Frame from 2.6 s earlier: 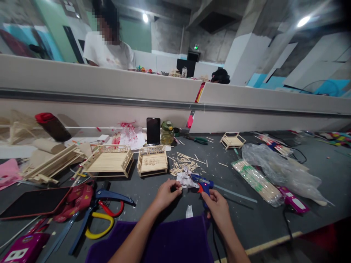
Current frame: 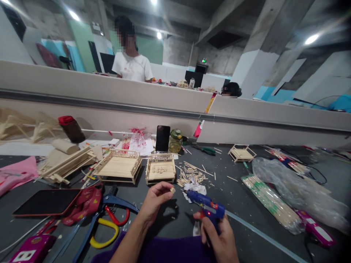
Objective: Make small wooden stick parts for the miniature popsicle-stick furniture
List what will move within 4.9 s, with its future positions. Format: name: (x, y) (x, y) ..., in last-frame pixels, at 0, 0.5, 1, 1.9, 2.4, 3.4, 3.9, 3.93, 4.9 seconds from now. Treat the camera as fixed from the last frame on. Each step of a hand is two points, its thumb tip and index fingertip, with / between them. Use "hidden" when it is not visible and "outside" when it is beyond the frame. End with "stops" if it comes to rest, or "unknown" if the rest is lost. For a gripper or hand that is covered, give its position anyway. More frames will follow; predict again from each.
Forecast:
blue hot glue gun: (207, 205) (207, 197) (209, 203) stops
small glued cluster of wooden stick bits: (173, 190) (160, 201) (156, 215) (151, 220) (152, 222) stops
left hand: (174, 193)/(172, 188) (162, 203)/(160, 198) (158, 221)/(156, 212) (154, 225)/(152, 216) (156, 227)/(153, 219) stops
right hand: (205, 216)/(202, 212) (205, 198)/(207, 210) (180, 218)/(177, 222) (162, 221)/(160, 224) (160, 226)/(155, 228) (161, 228)/(155, 229) (161, 226)/(156, 228) stops

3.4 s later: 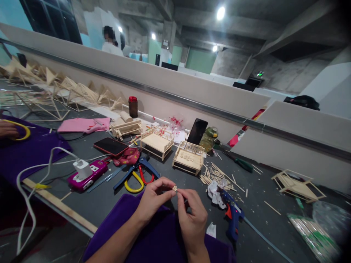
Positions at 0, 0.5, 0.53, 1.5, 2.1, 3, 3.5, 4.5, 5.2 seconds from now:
small glued cluster of wooden stick bits: (175, 188) (175, 187) (175, 188) (176, 188) (174, 187) (177, 184) (182, 164) (186, 169) (185, 169)
tiny wooden stick bit: (177, 190) (177, 190) (177, 190) (178, 190) (178, 188) (183, 187) (189, 169) (188, 170) hidden
left hand: (177, 192)/(175, 188) (177, 193)/(175, 187) (177, 192)/(175, 187) (176, 192)/(176, 187) (174, 190)/(173, 185) (179, 185)/(178, 179) (183, 168)/(181, 165) (186, 171)/(185, 169) (184, 172)/(185, 163)
right hand: (181, 196)/(175, 194) (181, 195)/(176, 194) (181, 195)/(176, 194) (182, 194)/(177, 194) (182, 193)/(177, 191) (186, 190)/(182, 188) (190, 175)/(188, 172) (191, 176)/(187, 171) (192, 175)/(190, 170)

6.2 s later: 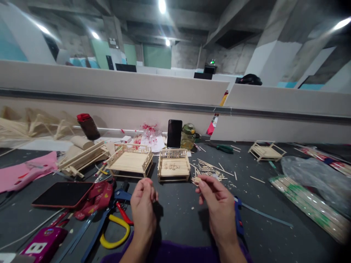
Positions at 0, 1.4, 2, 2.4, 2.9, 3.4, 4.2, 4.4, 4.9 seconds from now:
small glued cluster of wooden stick bits: (195, 180) hidden hidden hidden hidden (179, 153) (180, 180) stops
left hand: (151, 179)/(153, 184) (154, 207)/(159, 180) (137, 180)/(143, 172) (168, 159)/(167, 160) (174, 157)/(173, 158) (180, 156)/(178, 154) (179, 185)/(180, 179) (177, 184)/(180, 180) (176, 183)/(179, 179)
right hand: (200, 181)/(198, 176) (136, 231)/(148, 181) (160, 221)/(162, 198) (170, 183)/(164, 185) (181, 179)/(174, 186) (202, 173)/(195, 173) (183, 182)/(181, 179) stops

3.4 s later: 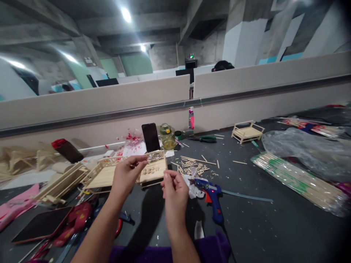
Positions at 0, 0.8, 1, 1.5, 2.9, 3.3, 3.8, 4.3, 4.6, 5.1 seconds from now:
small glued cluster of wooden stick bits: (147, 159) (142, 186) (142, 187) (143, 186) (142, 186) (142, 185) (141, 187) (139, 183) stops
left hand: (147, 161)/(148, 159) (140, 191)/(140, 186) (138, 191)/(140, 187) (139, 190)/(142, 185) (139, 189)/(140, 187) (138, 190)/(140, 187) (136, 188)/(135, 180) (137, 188)/(136, 182) (137, 189)/(138, 183) (138, 189)/(140, 184)
right hand: (165, 173)/(162, 175) (146, 188)/(147, 184) (145, 188)/(148, 184) (145, 187)/(148, 182) (145, 189)/(148, 182) (145, 188)/(149, 181) (143, 189)/(146, 182) (145, 188)/(145, 181) (144, 190)/(147, 180) (143, 191)/(146, 182)

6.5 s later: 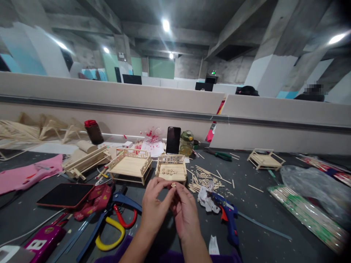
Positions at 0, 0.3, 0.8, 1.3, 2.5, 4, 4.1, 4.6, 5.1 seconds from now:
small glued cluster of wooden stick bits: (173, 185) (170, 181) (164, 180) (171, 183) (169, 185) (170, 187) stops
left hand: (174, 188)/(175, 185) (168, 183)/(169, 178) (163, 182)/(166, 179) (173, 187)/(170, 180) (172, 184)/(173, 185) (170, 184)/(171, 188) stops
right hand: (179, 184)/(174, 185) (186, 182)/(185, 183) (179, 188)/(176, 185) (177, 184)/(173, 182) (192, 184)/(196, 181) (174, 188)/(171, 185) (173, 189)/(169, 183) (173, 189)/(167, 185) (172, 191)/(167, 185)

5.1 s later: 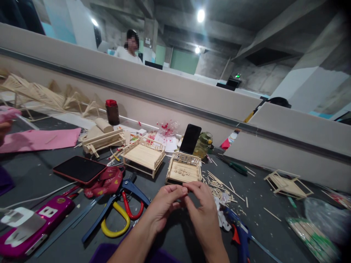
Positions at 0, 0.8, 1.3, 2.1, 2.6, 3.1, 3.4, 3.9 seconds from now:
small glued cluster of wooden stick bits: (186, 191) (187, 191) (187, 190) (187, 190) (174, 175) (161, 187) (152, 174) (169, 174)
left hand: (188, 189)/(188, 192) (189, 191)/(189, 193) (188, 188)/(189, 191) (187, 187)/(188, 189) (172, 173)/(181, 178) (156, 184)/(168, 192) (148, 169)/(159, 173) (167, 168)/(175, 177)
right hand: (187, 194)/(183, 186) (189, 193)/(185, 189) (190, 194)/(186, 186) (187, 194)/(185, 184) (248, 197)/(247, 185) (178, 198)/(178, 182) (262, 196)/(249, 188) (193, 183)/(187, 173)

